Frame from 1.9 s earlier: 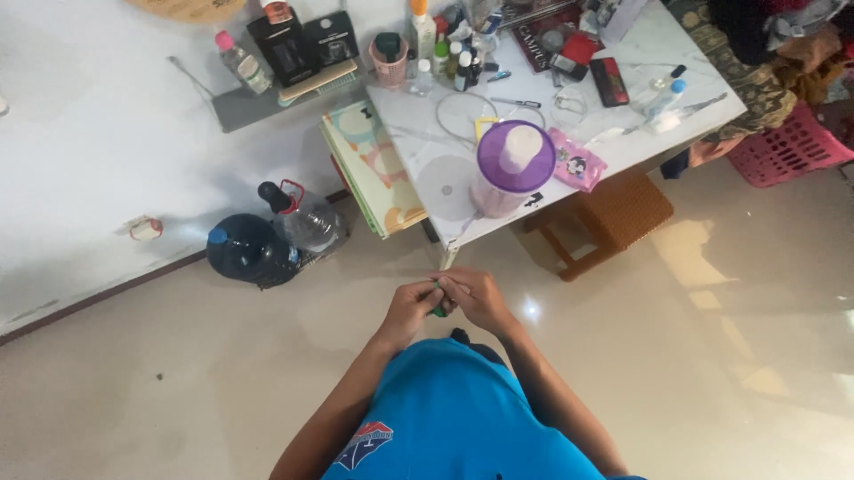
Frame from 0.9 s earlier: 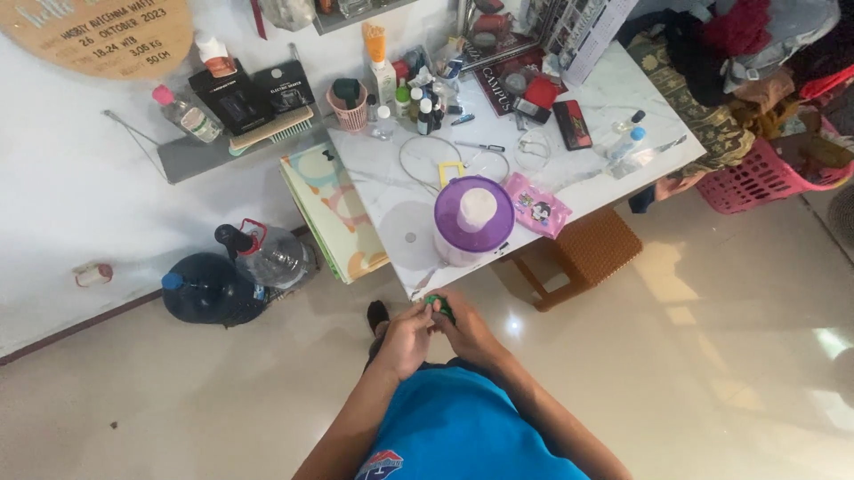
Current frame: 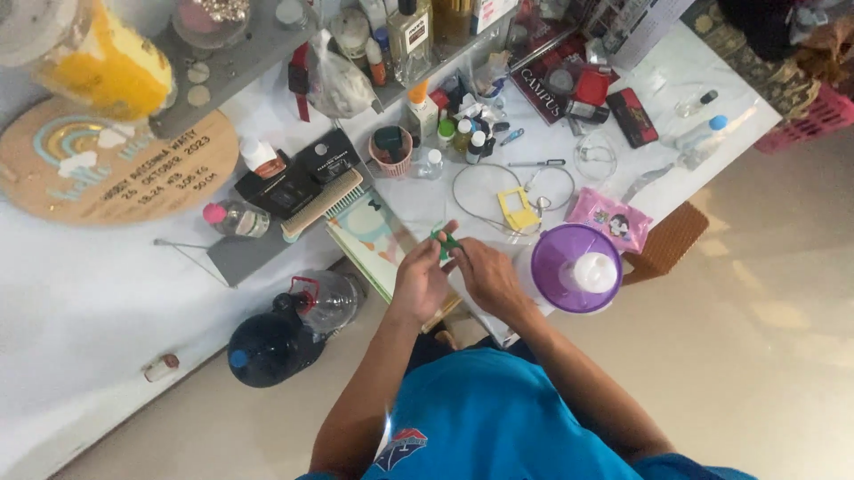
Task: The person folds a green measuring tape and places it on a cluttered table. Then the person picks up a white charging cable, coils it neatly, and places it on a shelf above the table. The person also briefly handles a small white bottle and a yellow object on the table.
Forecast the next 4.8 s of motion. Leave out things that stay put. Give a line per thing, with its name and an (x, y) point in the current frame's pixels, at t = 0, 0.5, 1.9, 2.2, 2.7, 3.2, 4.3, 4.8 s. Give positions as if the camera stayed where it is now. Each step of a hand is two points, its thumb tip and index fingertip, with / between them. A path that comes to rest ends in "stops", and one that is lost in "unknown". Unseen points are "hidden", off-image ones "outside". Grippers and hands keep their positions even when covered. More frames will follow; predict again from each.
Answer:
green measuring tape: (446, 244) (469, 175) (489, 183) (493, 192) (489, 190) (480, 175) (442, 51) (436, 64)
left hand: (441, 236)/(448, 236) (447, 188)/(448, 175) (492, 189)/(472, 169) (499, 194)/(489, 178) (486, 192)/(482, 183) (479, 171)/(476, 170) (460, 188)/(447, 179) (453, 159)/(424, 150)
right hand: (452, 247)/(452, 256) (484, 185)/(478, 190) (504, 195)/(505, 203) (511, 199)/(509, 209) (501, 195)/(493, 186) (494, 183)/(489, 183) (438, 54)/(443, 50) (442, 62)/(441, 60)

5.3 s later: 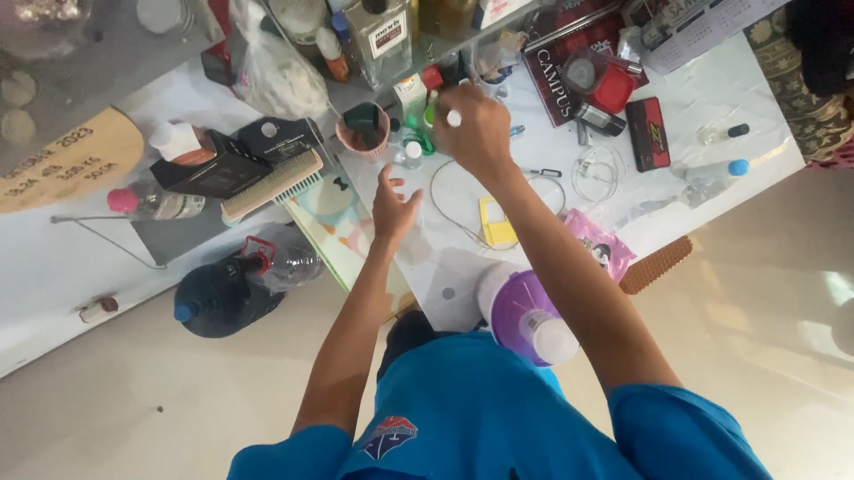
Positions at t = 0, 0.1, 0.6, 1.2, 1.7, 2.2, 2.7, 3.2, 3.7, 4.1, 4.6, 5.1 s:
green measuring tape: (418, 136) (410, 137) (417, 136) (420, 140) (444, 168) (473, 239) (483, 248) (485, 263) (506, 272) (504, 279) (512, 284) (503, 285)
left hand: (421, 189)/(391, 167) (433, 193)/(393, 158) (418, 196)/(412, 189) (383, 241)/(377, 234) (425, 220)/(412, 200) (479, 266)/(480, 214) (489, 258)/(487, 234) (489, 267)/(481, 258) (506, 285)/(496, 271) (502, 288)/(492, 271) (508, 298)/(499, 274) (499, 287)/(487, 267)
right hand: (446, 108)/(438, 110) (434, 156)/(432, 152) (435, 149)/(435, 145) (427, 150)/(430, 155) (453, 186)/(458, 173) (475, 263)/(479, 253) (492, 267)/(486, 254) (495, 286)/(485, 256) (514, 288)/(511, 240) (513, 287)/(502, 261) (519, 282)/(500, 263) (509, 299)/(498, 273)

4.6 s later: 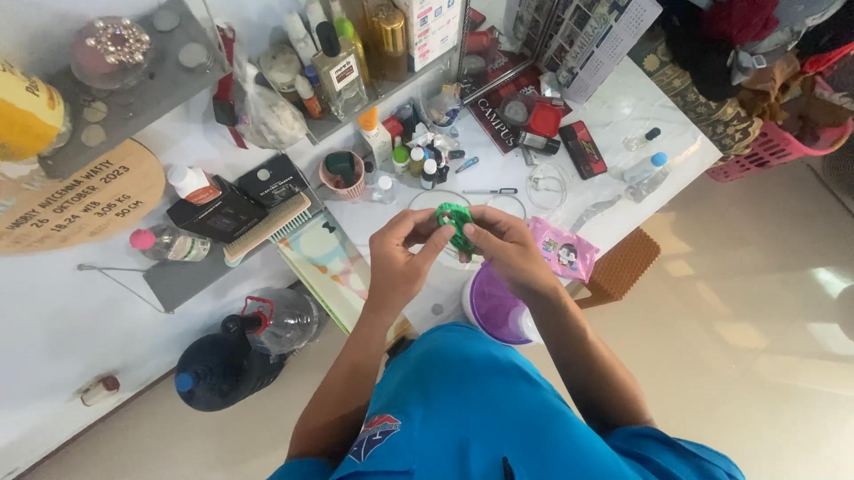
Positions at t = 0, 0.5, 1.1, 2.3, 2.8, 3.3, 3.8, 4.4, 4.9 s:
green measuring tape: (455, 223) (450, 226) (446, 230) (444, 235) (431, 231) (431, 238) (430, 245) (420, 242) (394, 255)
left hand: (451, 227)/(443, 215) (447, 229)/(437, 220) (440, 232)/(431, 216) (465, 259)/(458, 245) (436, 246)/(437, 252) (436, 246)/(444, 246) (437, 253)/(444, 261) (413, 235)/(443, 237) (388, 247)/(404, 237)
right hand: (464, 227)/(447, 216) (456, 237)/(444, 218) (466, 234)/(455, 213) (462, 236)/(462, 216) (437, 244)/(437, 230) (437, 242)/(437, 239) (435, 240)/(435, 243) (426, 258)/(438, 224) (398, 277)/(391, 264)

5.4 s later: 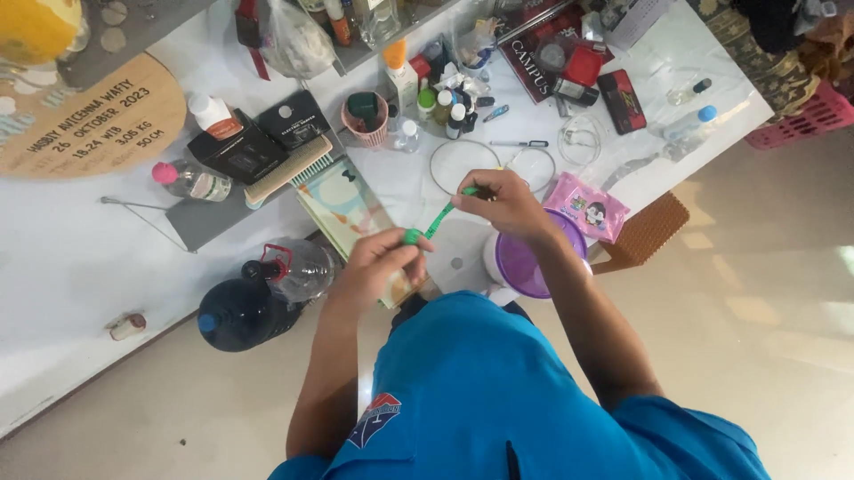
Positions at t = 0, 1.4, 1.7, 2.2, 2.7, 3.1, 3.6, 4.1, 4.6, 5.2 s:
green measuring tape: (424, 232) (406, 231) (407, 226) (432, 230) (440, 240) (441, 223) (455, 219) (450, 215) (440, 212) (432, 211)
left hand: (413, 250)/(431, 248) (391, 214)/(406, 206) (393, 217)/(413, 213) (429, 233)/(451, 228) (439, 228)/(459, 229) (437, 219)/(461, 216) (453, 225)/(470, 223) (452, 217)/(441, 211) (459, 220)/(449, 191) (447, 213)/(443, 202)
right hand: (455, 201)/(454, 204) (427, 275)/(412, 237) (432, 246)/(426, 241) (443, 207)/(444, 186) (443, 229)/(433, 221) (449, 225)/(452, 210) (457, 227)/(453, 204) (453, 225)/(448, 205) (464, 216)/(450, 206) (457, 212)/(448, 201)

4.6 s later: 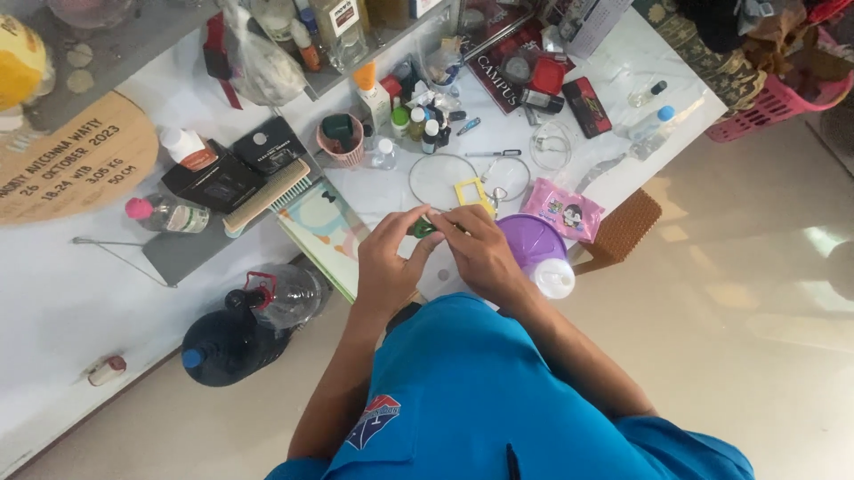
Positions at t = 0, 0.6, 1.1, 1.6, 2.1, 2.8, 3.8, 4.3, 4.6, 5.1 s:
green measuring tape: (422, 228) (414, 228) (433, 260) (446, 236) (442, 235) (450, 225) (458, 245) (456, 232) (453, 226) (451, 220)
left hand: (441, 235)/(429, 207) (429, 228)/(424, 219) (434, 264)/(443, 251) (434, 237)/(433, 222) (435, 237)/(434, 221) (439, 222)/(434, 211) (446, 241)/(445, 227) (440, 225)/(440, 215) (439, 218)/(437, 209) (444, 215)/(440, 206)
right hand: (445, 230)/(431, 222) (439, 227)/(429, 217) (437, 271)/(424, 252) (443, 249)/(445, 238) (443, 253)/(450, 240) (463, 232)/(458, 214) (467, 256)/(451, 241) (472, 238)/(460, 218) (468, 230)/(457, 213) (464, 222)/(460, 210)

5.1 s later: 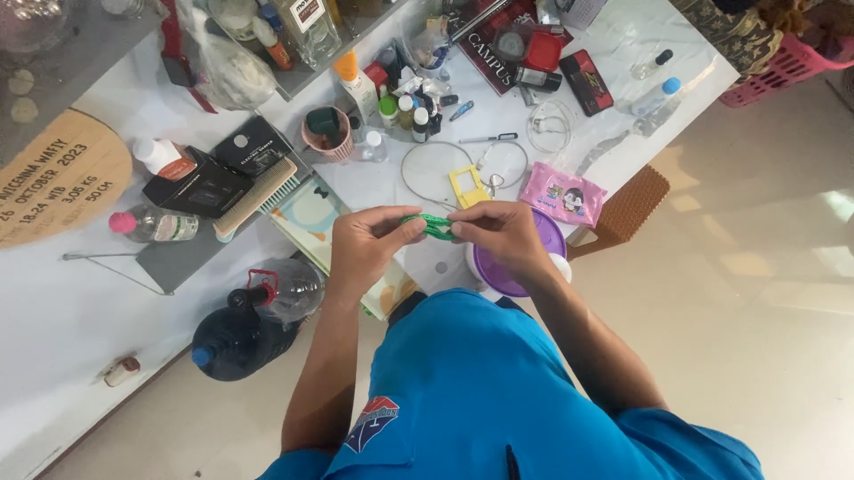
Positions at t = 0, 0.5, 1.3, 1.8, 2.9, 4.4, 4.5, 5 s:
green measuring tape: (435, 227) (427, 220) (380, 49) (347, 15) (346, 1) (346, 1) (346, 1) hidden
white charging cable: (459, 168) (459, 168) (459, 168) (459, 168) (459, 168) (464, 120) (469, 96) (579, 77)
left hand: (427, 223)/(423, 211) (425, 217)/(420, 208) (408, 172)/(380, 149) (374, 196)/(355, 183) (393, 196)/(386, 189) (451, 119)/(444, 122) (439, 119)/(434, 119) (418, 105)/(420, 117)
right hand: (450, 226)/(445, 214) (434, 234)/(430, 224) (395, 62)/(399, 62) (355, 24)/(358, 23) (408, 23)/(397, 16) (491, 126)/(490, 132) (516, 94)/(503, 96) (768, 81)/(735, 85)

